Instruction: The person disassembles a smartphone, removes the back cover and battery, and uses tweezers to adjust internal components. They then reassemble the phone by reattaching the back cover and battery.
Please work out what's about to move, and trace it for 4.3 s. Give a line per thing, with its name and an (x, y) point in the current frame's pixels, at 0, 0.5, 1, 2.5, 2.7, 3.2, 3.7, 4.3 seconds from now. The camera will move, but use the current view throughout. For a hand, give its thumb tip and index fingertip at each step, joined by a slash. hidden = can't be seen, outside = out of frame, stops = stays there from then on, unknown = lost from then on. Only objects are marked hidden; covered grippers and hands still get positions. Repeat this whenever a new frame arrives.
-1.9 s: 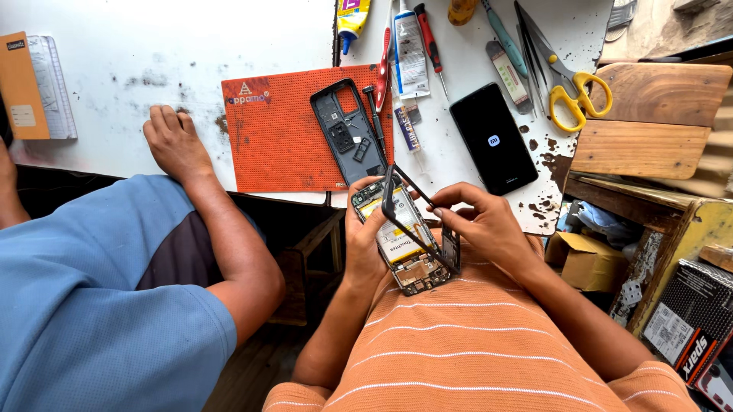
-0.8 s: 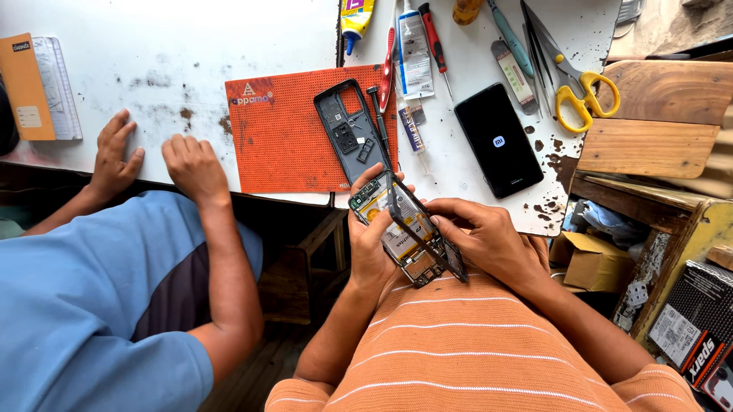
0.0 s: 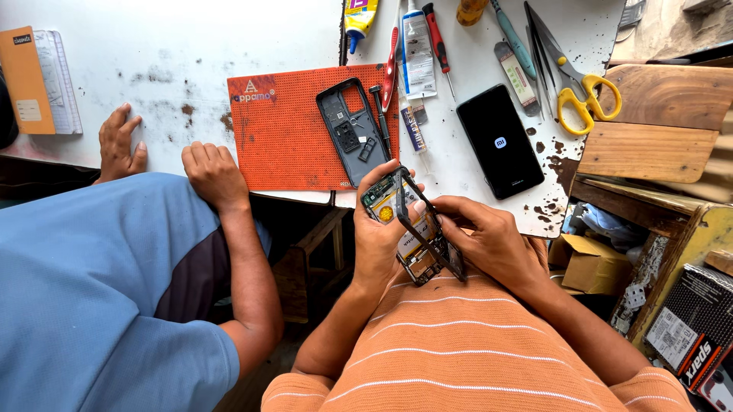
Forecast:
black smartphone with exposed battery: (408, 228) (413, 231) (415, 235) (420, 237) (421, 237) (421, 236) (421, 236) (417, 226)
black plastic phone midframe: (429, 225) (435, 226) (439, 232) (443, 230) (443, 231) (443, 230) stops
left hand: (418, 207)/(395, 168) (412, 199)/(401, 164) (414, 193)/(416, 177) (425, 193)/(422, 183) (428, 192)/(423, 183) (427, 191)/(422, 182) (428, 192)/(423, 183) (396, 189)/(416, 154)
right hand: (442, 222)/(434, 199) (443, 223)/(436, 201) (443, 225)/(438, 205) (447, 229)/(447, 206) (448, 228)/(454, 213) (447, 227)/(449, 206) (446, 228)/(447, 207) (449, 219)/(454, 203)

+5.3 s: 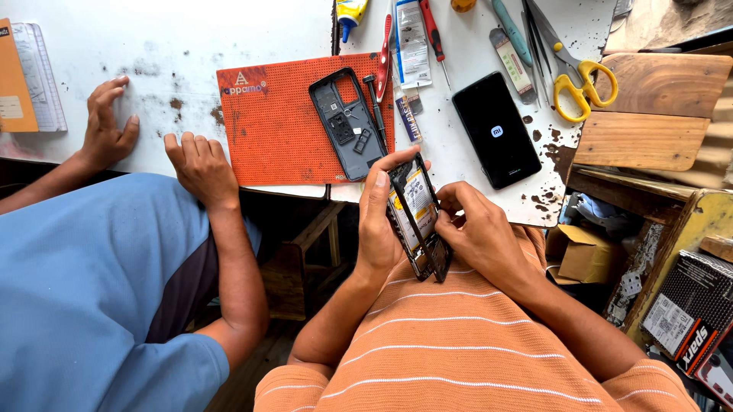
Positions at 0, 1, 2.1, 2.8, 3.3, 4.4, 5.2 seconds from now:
black smartphone with exposed battery: (415, 215) (411, 215) (400, 206) (422, 234) (436, 221) (452, 275) (455, 282)
left hand: (377, 172)/(412, 152) (373, 172)/(402, 149) (341, 164)/(377, 144) (397, 174)/(430, 148) (426, 201)/(428, 174) (450, 290)/(447, 261) (447, 299)/(447, 273)
right hand: (439, 213)/(442, 198) (442, 215)/(435, 198) (447, 231)/(435, 204) (468, 187)/(455, 178) (489, 171)/(478, 172) (472, 280)/(460, 265) (473, 284)/(469, 267)

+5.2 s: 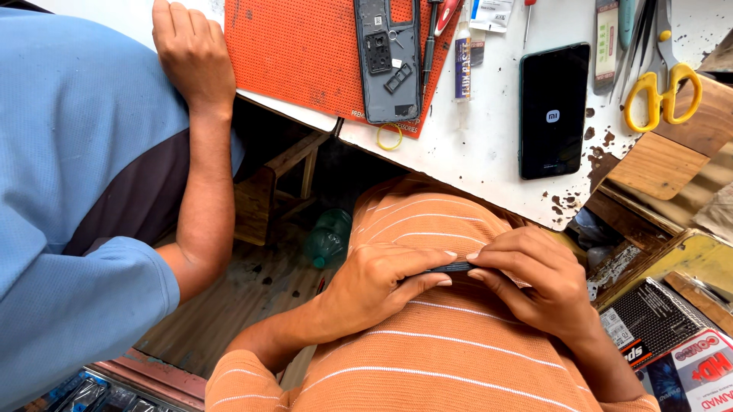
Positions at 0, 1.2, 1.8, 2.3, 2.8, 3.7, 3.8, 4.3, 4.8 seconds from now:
black smartphone with exposed battery: (456, 267) (449, 262) (449, 258) (444, 243) (461, 225) (461, 144) (469, 145) (471, 168) (471, 183)
left hand: (445, 284)/(452, 256) (432, 270)/(441, 250) (437, 266)/(447, 245) (416, 248)/(432, 232) (413, 224)/(427, 195) (399, 140)/(399, 94) (406, 137)/(409, 97) (448, 181)/(447, 157) (451, 186)/(448, 168)
right hand: (471, 272)/(475, 256) (465, 268)/(467, 255) (477, 263)/(468, 251) (481, 257)/(482, 238) (492, 216)/(490, 200) (487, 188)/(493, 167) (498, 175)/(494, 166) (507, 184)/(514, 166) (497, 199)/(509, 175)

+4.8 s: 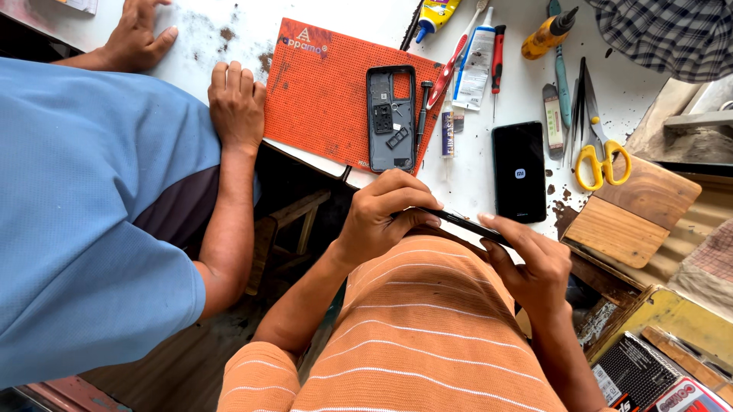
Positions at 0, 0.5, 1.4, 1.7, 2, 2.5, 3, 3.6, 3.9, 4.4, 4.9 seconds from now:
black smartphone with exposed battery: (456, 221) (450, 262) (456, 266) (426, 245) (425, 258) (412, 257) (412, 240) (431, 251) (437, 263) (437, 267) (436, 269)
silver metal tweezers: (573, 124) (573, 124) (573, 124) (573, 124) (573, 124) (573, 124) (568, 108) (573, 231) (524, 254) (501, 247) (499, 244)
left hand: (439, 220)/(437, 204) (431, 241)/(439, 230) (446, 250)/(454, 236) (411, 236)/(414, 212) (413, 250)/(419, 238) (399, 247)/(405, 237) (398, 231)/(403, 218) (418, 242)/(422, 230) (428, 257)/(436, 243) (431, 265)/(438, 249) (432, 269)/(437, 254)
right hand: (479, 238)/(487, 216) (459, 256)/(451, 249) (472, 258)/(465, 250) (460, 272)/(455, 247) (461, 248)/(451, 240) (571, 146)/(574, 137) (570, 126)/(583, 107) (550, 230)/(553, 221) (491, 263)/(487, 250) (472, 269)/(467, 249) (471, 272)/(465, 251)

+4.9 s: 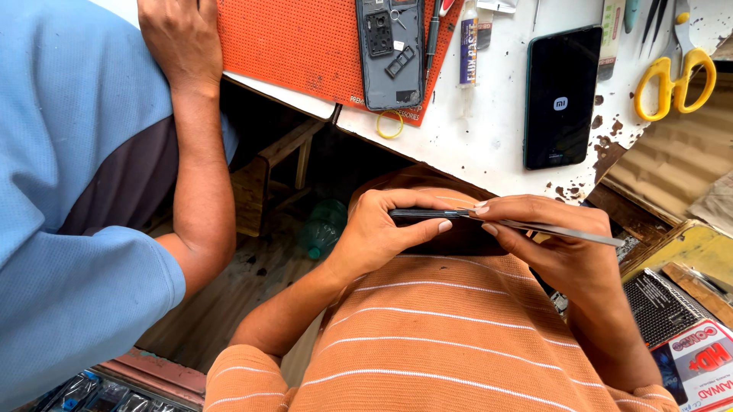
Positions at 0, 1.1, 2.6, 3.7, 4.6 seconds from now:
black smartphone with exposed battery: (449, 229) (447, 229) (446, 241) (451, 239) (475, 255)
silver metal tweezers: (544, 229) (547, 250) (522, 244) (518, 251) (555, 267)
left hand: (444, 228)/(450, 209) (448, 228)/(449, 213) (446, 248)/(449, 229) (424, 246)/(424, 224) (451, 267)/(457, 246)
right hand: (491, 231)/(486, 209) (486, 235)/(488, 220) (486, 252)/(492, 237) (488, 255)/(492, 245) (492, 274)/(513, 259)

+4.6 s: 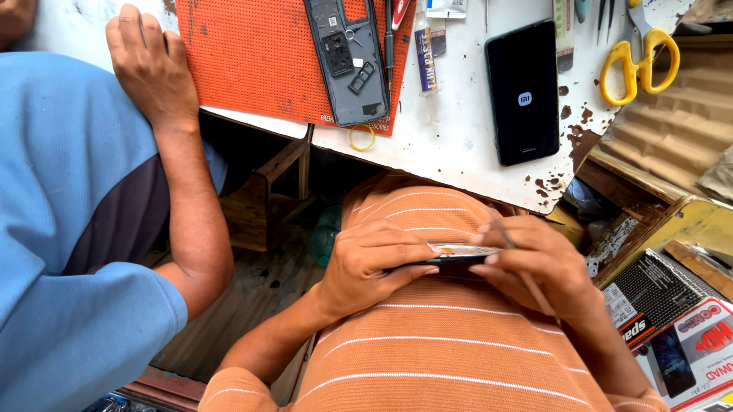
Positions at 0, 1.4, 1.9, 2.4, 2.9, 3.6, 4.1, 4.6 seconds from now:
black smartphone with exposed battery: (456, 256) (443, 216) (450, 214) (454, 215) (454, 212) (495, 152) (475, 168) (460, 165)
silver metal tweezers: (522, 265) (529, 212) (535, 200) (540, 197) (540, 194) (554, 172) (538, 184) (526, 184)
left hand: (433, 271)/(434, 250) (425, 217)/(432, 193) (437, 211)/(450, 183) (443, 214)/(454, 185) (444, 212)/(455, 185) (465, 169)/(476, 77) (445, 189)/(478, 96) (430, 182)/(464, 92)
right hand: (477, 273)/(493, 258) (490, 219)/(499, 199) (488, 207)/(498, 195) (495, 208)/(500, 193) (492, 202)/(499, 186) (515, 170)/(536, 143) (497, 183)/(522, 158) (484, 182)/(509, 160)

